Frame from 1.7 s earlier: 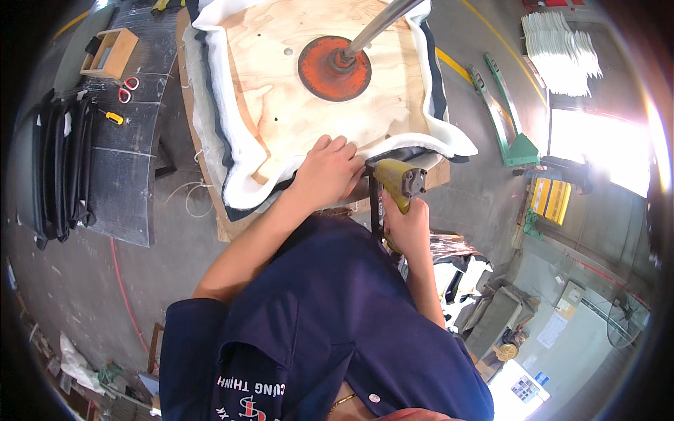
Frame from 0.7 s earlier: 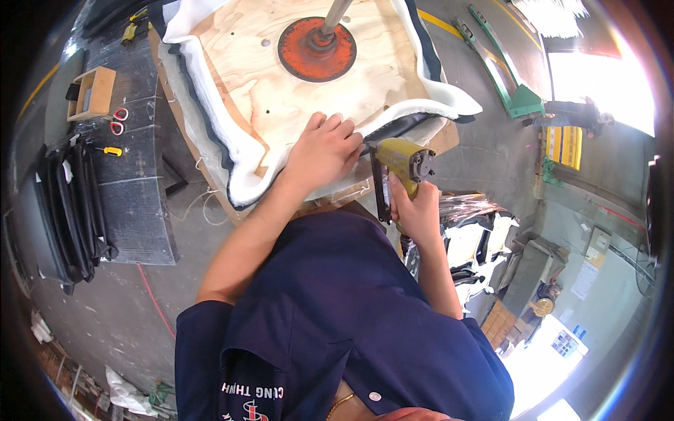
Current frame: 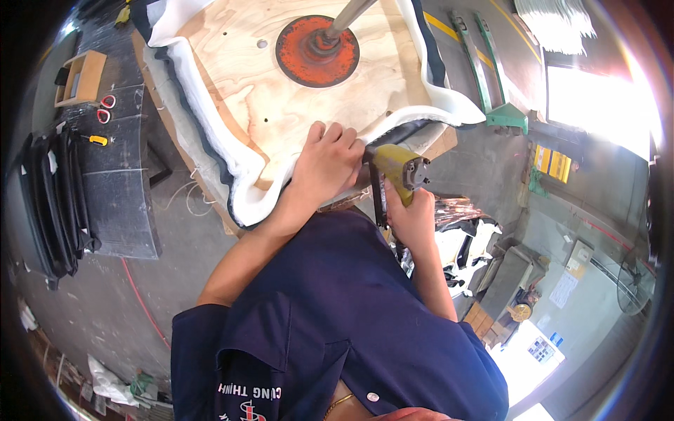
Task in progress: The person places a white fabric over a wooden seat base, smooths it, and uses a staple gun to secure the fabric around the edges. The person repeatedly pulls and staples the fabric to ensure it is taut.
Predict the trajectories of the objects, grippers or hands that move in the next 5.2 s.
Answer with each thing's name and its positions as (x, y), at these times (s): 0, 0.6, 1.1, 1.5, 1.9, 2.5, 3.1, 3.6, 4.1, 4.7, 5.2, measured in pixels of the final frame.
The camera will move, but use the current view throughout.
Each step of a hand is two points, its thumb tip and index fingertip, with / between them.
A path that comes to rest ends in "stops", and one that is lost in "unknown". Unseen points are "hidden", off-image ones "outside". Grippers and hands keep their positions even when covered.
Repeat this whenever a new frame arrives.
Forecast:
yellow pneumatic staple gun: (396, 172) (399, 169) (396, 167) (389, 168) (390, 175) (384, 172) (383, 171) (379, 174) (378, 183) (377, 180) (372, 182)
left hand: (353, 161)/(354, 153) (353, 157)/(353, 151) (351, 156)/(350, 151) (348, 158)/(350, 151) (346, 161)/(341, 153) (345, 157)/(342, 152) (338, 158)/(337, 154) (322, 162)/(327, 156) (334, 159)/(332, 155) stops
right hand: (386, 181)/(390, 204) (387, 177)/(389, 198) (381, 180)/(385, 189) (376, 183)/(380, 190) (375, 189)/(380, 196) (370, 184)/(376, 196) (368, 183)/(375, 199) (365, 187)/(369, 196) (362, 195)/(362, 203) (361, 193)/(364, 199) (355, 195)/(359, 205)

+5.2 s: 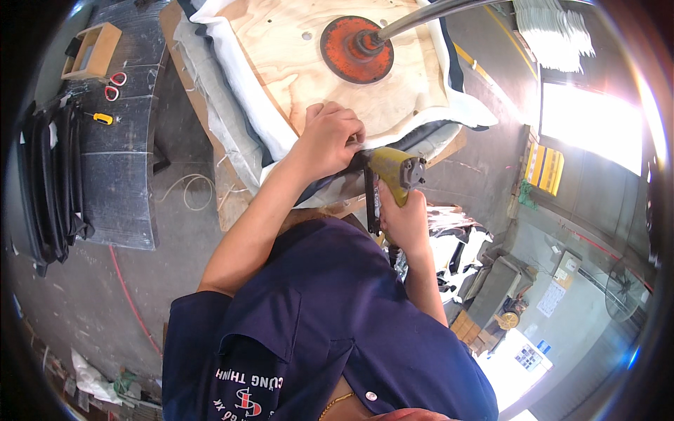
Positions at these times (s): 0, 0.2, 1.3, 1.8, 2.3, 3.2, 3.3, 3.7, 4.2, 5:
yellow pneumatic staple gun: (394, 173) (390, 170) (406, 177) (436, 180) (424, 211) (450, 228) (445, 231) (435, 202) (423, 182) (428, 177)
wooden seat base with white padding and black cover: (341, 69) (338, 69) (317, 64) (330, 62) (331, 66) stops
left hand: (357, 146)/(357, 141) (356, 146)/(355, 140) (239, 196)/(222, 184) (329, 240)/(328, 221) (309, 206)/(306, 197) (381, 259)/(383, 254) (354, 229)/(358, 223) (325, 208)/(323, 206) (395, 160)/(396, 154) (394, 137)/(382, 131)
right hand: (378, 183)/(379, 194) (379, 182)/(383, 189) (400, 194)/(401, 188) (428, 183)/(423, 184) (412, 215)/(409, 216) (438, 231)/(437, 228) (435, 234)/(433, 230) (428, 214)/(427, 212) (419, 198)/(419, 188) (423, 194)/(424, 191)

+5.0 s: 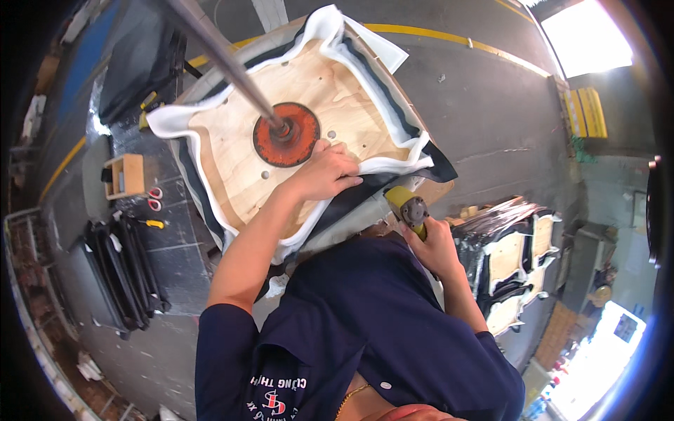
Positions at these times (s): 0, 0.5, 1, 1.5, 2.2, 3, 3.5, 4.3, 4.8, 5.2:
yellow pneumatic staple gun: (406, 208) (401, 194) (395, 184) (388, 173) (416, 201) (404, 213) (326, 239) (319, 229) (409, 207) (407, 180)
left hand: (359, 184)/(346, 183) (362, 184)/(355, 182) (360, 178)/(357, 177) (358, 172)/(353, 171) (304, 248)/(299, 240) (303, 213)/(298, 208) (311, 214)/(304, 207) (309, 207)/(307, 201) (348, 202)/(342, 188) (365, 175)/(354, 177)
right hand: (403, 228)/(410, 223) (394, 208)/(405, 222) (386, 197)/(398, 201) (384, 187)/(399, 192) (407, 217)/(404, 210) (390, 224)/(400, 230) (318, 251)/(329, 264) (312, 248)/(328, 250) (401, 223)/(404, 235) (402, 193)/(409, 210)

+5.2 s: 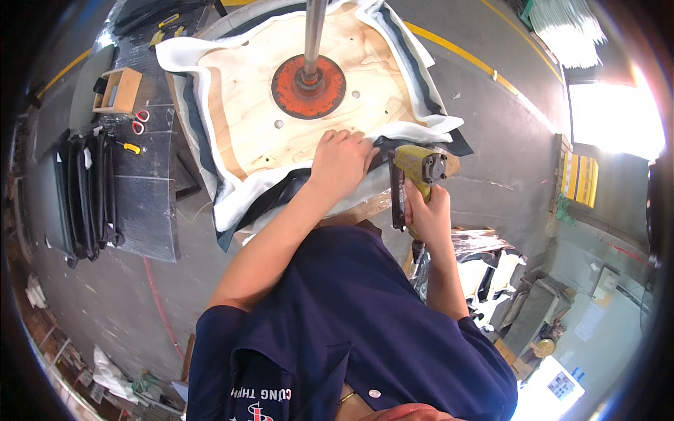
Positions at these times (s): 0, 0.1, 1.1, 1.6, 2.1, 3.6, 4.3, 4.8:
yellow pneumatic staple gun: (415, 172) (416, 170) (408, 170) (400, 166) (395, 167) (381, 175) (373, 176) (383, 198)
left hand: (374, 154)/(362, 152) (374, 152)/(362, 152) (365, 160)/(359, 159) (363, 160)/(359, 157) (360, 159)/(355, 159) (348, 165)/(347, 161) (340, 164)/(337, 162) (335, 174)/(329, 165)
right hand: (407, 182)/(407, 202) (406, 182)/(408, 200) (396, 180)/(398, 197) (389, 176)/(394, 191) (382, 180)/(391, 190) (369, 184)/(379, 203) (360, 191)/(372, 196) (367, 206)/(371, 223)

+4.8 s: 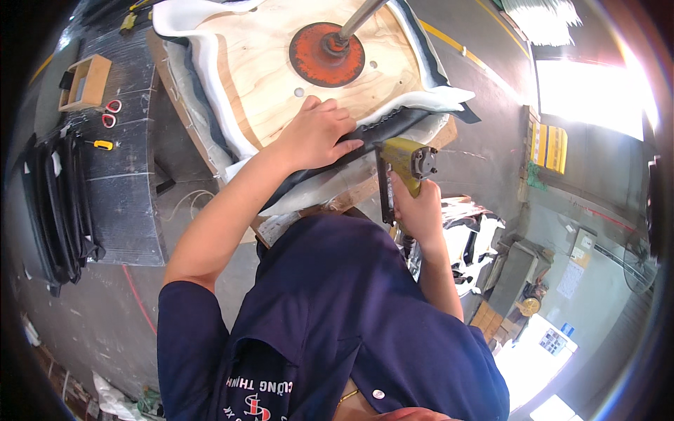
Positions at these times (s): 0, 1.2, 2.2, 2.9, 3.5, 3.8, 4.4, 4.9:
yellow pneumatic staple gun: (405, 165) (389, 160) (385, 161) (384, 164) (383, 164) (377, 165) (371, 164) (362, 168)
left hand: (355, 144)/(346, 136) (349, 141)/(344, 142) (341, 139)/(337, 137) (333, 137)/(333, 138) (333, 138)/(333, 138) (332, 135)/(332, 137) (335, 138)/(334, 136) (333, 140)/(332, 139)
right hand: (392, 174)/(394, 191) (375, 168)/(383, 189) (371, 173)/(373, 185) (367, 176)/(372, 190) (365, 178)/(370, 186) (362, 177)/(367, 197) (356, 180)/(363, 185) (346, 184)/(355, 186)

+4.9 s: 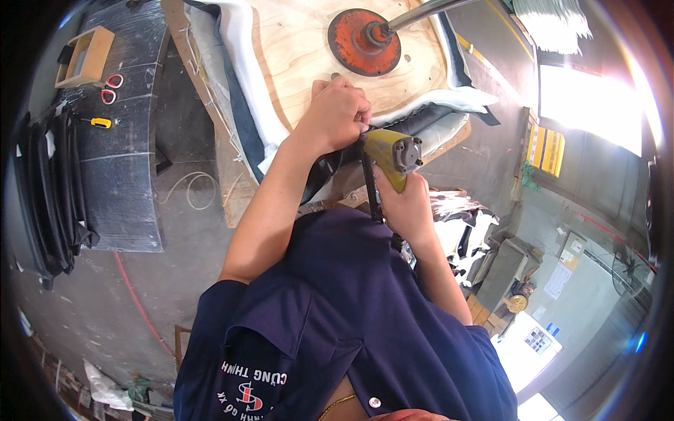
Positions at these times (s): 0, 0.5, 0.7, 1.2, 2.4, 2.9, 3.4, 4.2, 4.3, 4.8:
yellow pneumatic staple gun: (391, 157) (408, 189) (390, 213) (354, 262) (429, 191) (437, 187) (431, 157) (427, 156) (429, 161) (433, 156)
wooden seat base with white padding and black cover: (350, 61) (355, 53) (357, 52) (340, 53) (374, 60) (365, 52) (353, 59) stops
left hand: (360, 127)/(360, 126) (317, 123)/(315, 112) (323, 184)/(319, 155) (198, 100)/(188, 68) (406, 151)/(397, 141) (393, 135)/(383, 129) (389, 135)/(384, 129) (340, 158)/(337, 150) (334, 163)/(329, 156) (351, 153)/(350, 148)
right hand: (375, 172)/(381, 175) (400, 209)/(401, 202) (393, 227)/(394, 200) (372, 270)/(353, 244) (424, 204)/(424, 197) (433, 199)/(435, 185) (422, 165)/(421, 165) (418, 167)/(420, 168) (417, 171)/(421, 173) (423, 164)/(426, 160)

